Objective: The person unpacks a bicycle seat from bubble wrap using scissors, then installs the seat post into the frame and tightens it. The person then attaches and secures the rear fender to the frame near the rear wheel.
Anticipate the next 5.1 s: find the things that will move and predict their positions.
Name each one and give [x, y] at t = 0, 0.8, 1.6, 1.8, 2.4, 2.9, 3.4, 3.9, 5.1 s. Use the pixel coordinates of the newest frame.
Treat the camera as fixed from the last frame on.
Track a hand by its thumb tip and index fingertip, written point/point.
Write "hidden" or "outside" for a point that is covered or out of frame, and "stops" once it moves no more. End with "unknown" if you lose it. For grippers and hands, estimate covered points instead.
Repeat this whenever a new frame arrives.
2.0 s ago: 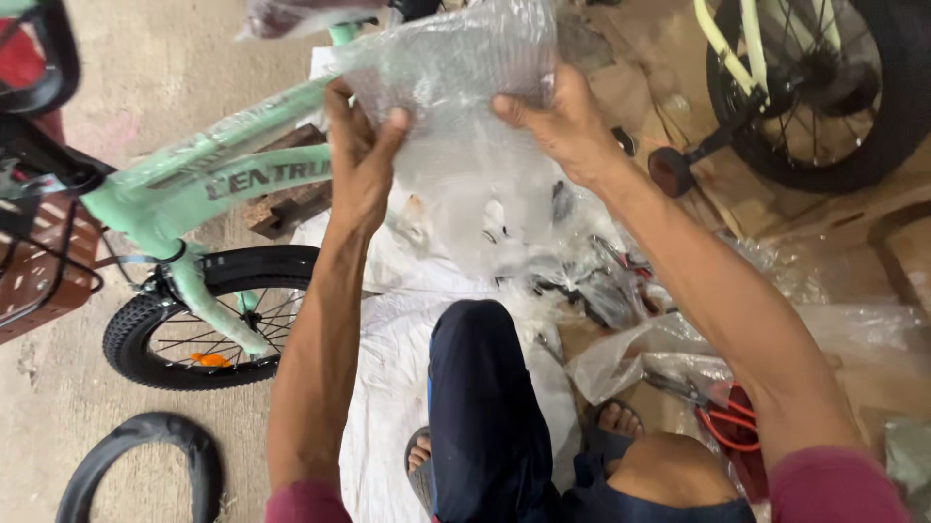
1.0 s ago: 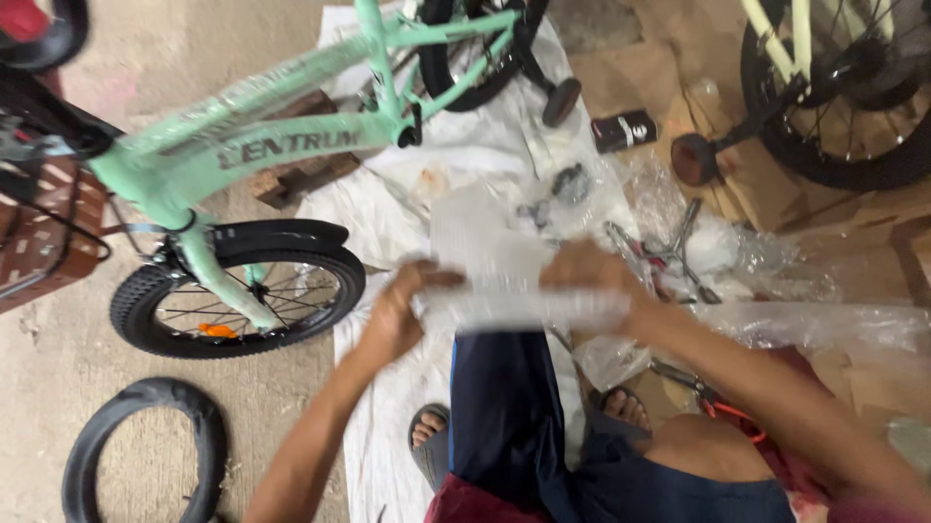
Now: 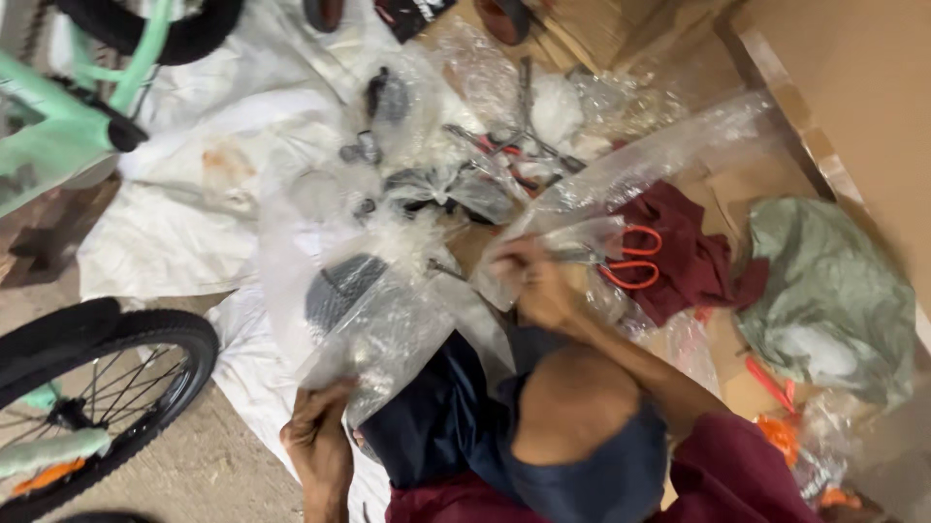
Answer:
bubble wrap sheet: [364, 298] [273, 382] [220, 425] [267, 404] [244, 409] [244, 390] [242, 382] [232, 404] outside
red-handled scissors: [608, 257] hidden [427, 495] [451, 495] [457, 490] [426, 464] [437, 455] [401, 433] hidden
left hand: [340, 391]/[346, 380] [322, 413]/[293, 383] [285, 456]/[215, 427] [329, 431]/[267, 398] [328, 436]/[265, 398] [321, 435]/[260, 389] [321, 430]/[265, 383] [319, 438]/[252, 393] outside
right hand: [500, 268]/[501, 252] [703, 328]/[688, 289] [461, 506]/[468, 508] [478, 497]/[478, 502] [472, 486]/[473, 489] [430, 486]/[437, 490] [422, 487]/[449, 489] [385, 448]/[411, 469] [592, 229]/[608, 225]

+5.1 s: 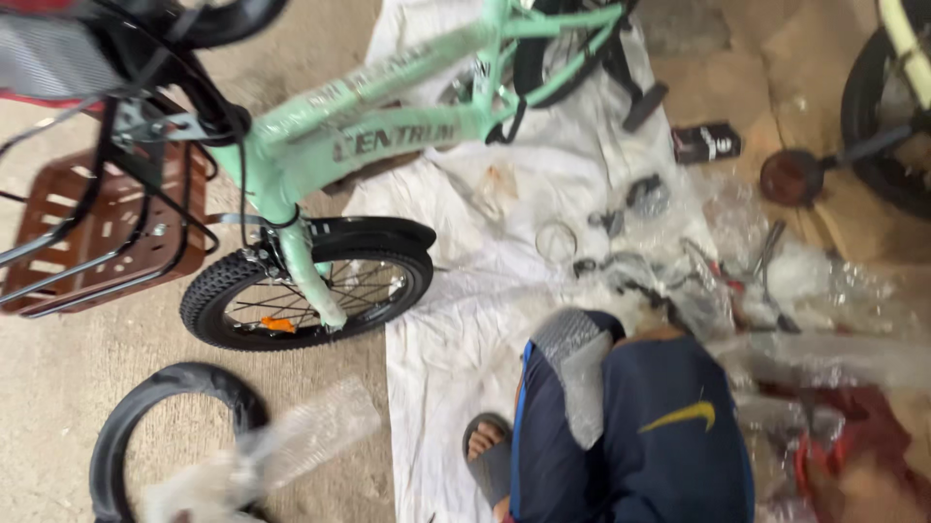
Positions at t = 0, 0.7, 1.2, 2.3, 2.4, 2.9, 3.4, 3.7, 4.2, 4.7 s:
bubble wrap sheet: [276, 450] outside hidden hidden hidden hidden hidden hidden hidden hidden
bubble wrap strip: [579, 370] [529, 317] [640, 216] [625, 62] [645, 117] [624, 120] [614, 123] [555, 113] [524, 120] [521, 95]
left hand: [231, 469]/[161, 443] [473, 300]/[479, 265] [480, 262]/[474, 254] [521, 169]/[516, 157] [524, 185]/[522, 175] [570, 54]/[564, 63] [574, 58]/[562, 57] [542, 80]/[535, 83] [538, 115]/[527, 92] [541, 54]/[526, 40]
right hand: [815, 418]/[833, 424] [479, 317]/[473, 253] [759, 201]/[758, 189] outside [627, 11]/outside [587, 53]/[568, 58] [590, 44]/[561, 52] [604, 21]/[587, 18] [592, 23]/[575, 10] [580, 42]/[550, 24]

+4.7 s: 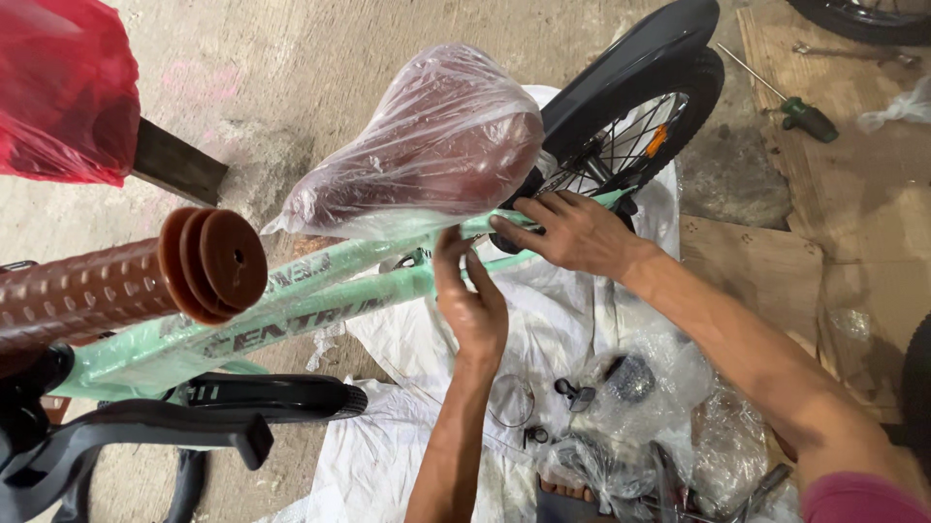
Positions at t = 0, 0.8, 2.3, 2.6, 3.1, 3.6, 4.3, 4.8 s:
bubble wrap strip: [502, 232] [528, 236] [555, 237] [562, 256] [557, 260] [563, 274] [572, 236] [601, 230]
left hand: [472, 253]/[458, 236] [488, 236]/[498, 202] [503, 213]/[495, 205] [499, 215]/[491, 209] [503, 217]/[494, 210] [503, 218]/[499, 211] [514, 237]/[511, 219] [570, 224]/[570, 231]
right hand: [533, 237]/[492, 220] [555, 210]/[549, 196] [597, 209]/[599, 201] [551, 198]/[560, 182] [552, 203]/[551, 191] [569, 221]/[559, 210] [613, 246]/[610, 238] [630, 276]/[627, 262]

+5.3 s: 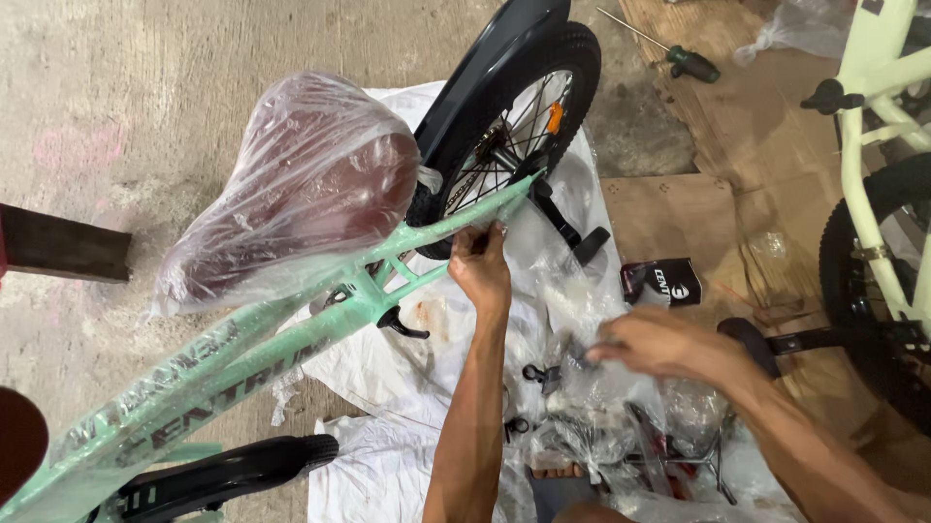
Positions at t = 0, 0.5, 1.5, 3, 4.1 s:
bubble wrap strip: [531, 254] [487, 217] [501, 217] [538, 158] [518, 203]
left hand: [496, 224]/[490, 234] [479, 220]/[478, 223] [476, 209]/[492, 211] [481, 198]/[495, 197] [477, 201]/[492, 204]
right hand: [604, 352]/[601, 352] [503, 211]/[491, 194] [517, 209]/[481, 190] [633, 112]/[636, 114] [539, 222]/[529, 181]

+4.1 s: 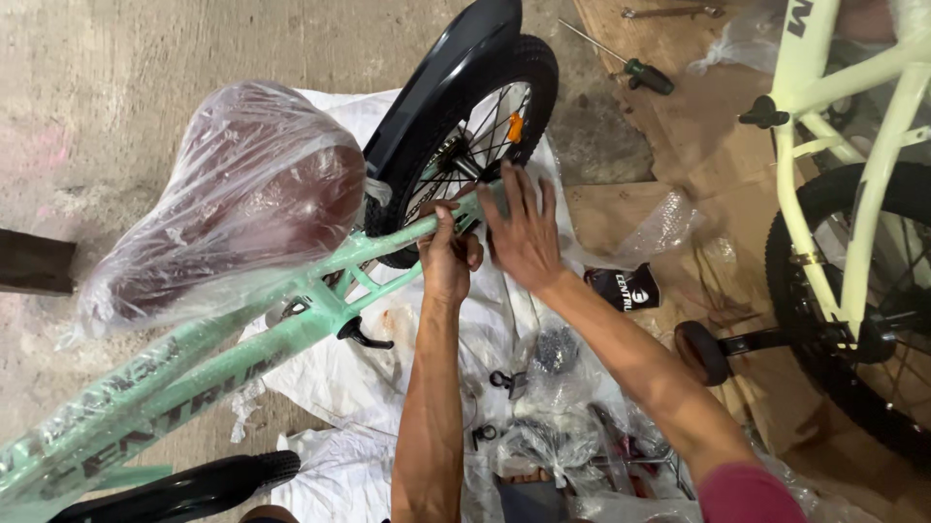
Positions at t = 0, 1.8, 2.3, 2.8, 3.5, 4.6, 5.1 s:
bubble wrap strip: [477, 208] hidden [456, 200] [495, 214] [481, 210] [476, 206] [459, 220]
red-handled scissors: hidden outside [638, 468] [574, 208] [548, 217] [645, 281] [645, 281]
right hand: [499, 226]/[488, 185] outside outside [571, 244]/[602, 184] [546, 246]/[559, 182] [556, 244]/[546, 221] [482, 207]/[477, 197]

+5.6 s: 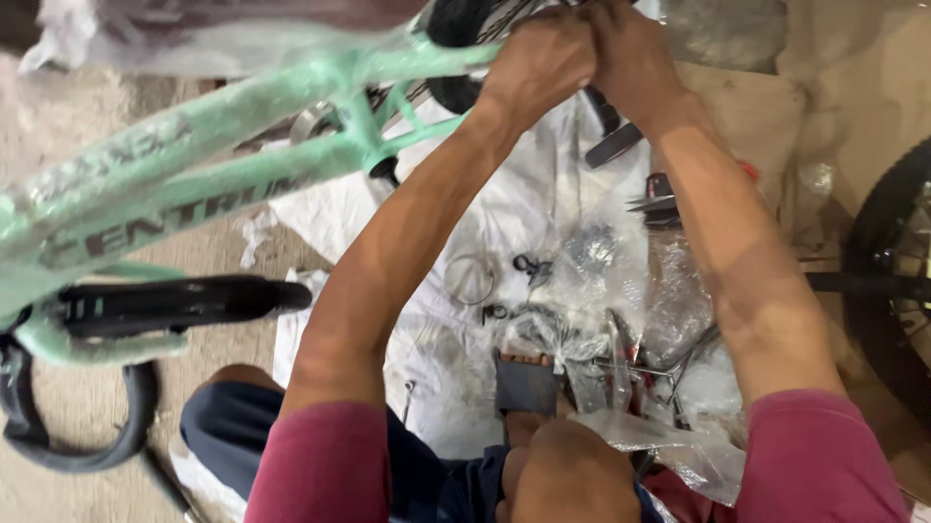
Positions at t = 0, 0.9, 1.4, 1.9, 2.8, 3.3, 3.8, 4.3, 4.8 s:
bubble wrap strip: [502, 55] [569, 25] [575, 22] [561, 29] [571, 31] [568, 33] [566, 26] [571, 30] [538, 48]
clear tape roll: [468, 278] [573, 168] [571, 95] [565, 105] [573, 95] [548, 115] [520, 86] outside outside
left hand: [566, 58]/[558, 51] [572, 40]/[574, 6] [555, 46]/[549, 44] [547, 73]/[538, 64] [562, 63]/[558, 55] [554, 57]/[563, 40] [565, 2]/outside outside outside
right hand: [586, 51]/[584, 14] [569, 135]/[565, 132] [572, 44]/[563, 49] [573, 40]/[561, 44] [579, 39]/[564, 50] [560, 76]/[548, 53] [537, 51]/[540, 39] [543, 58]/[538, 65] [563, 13]/outside

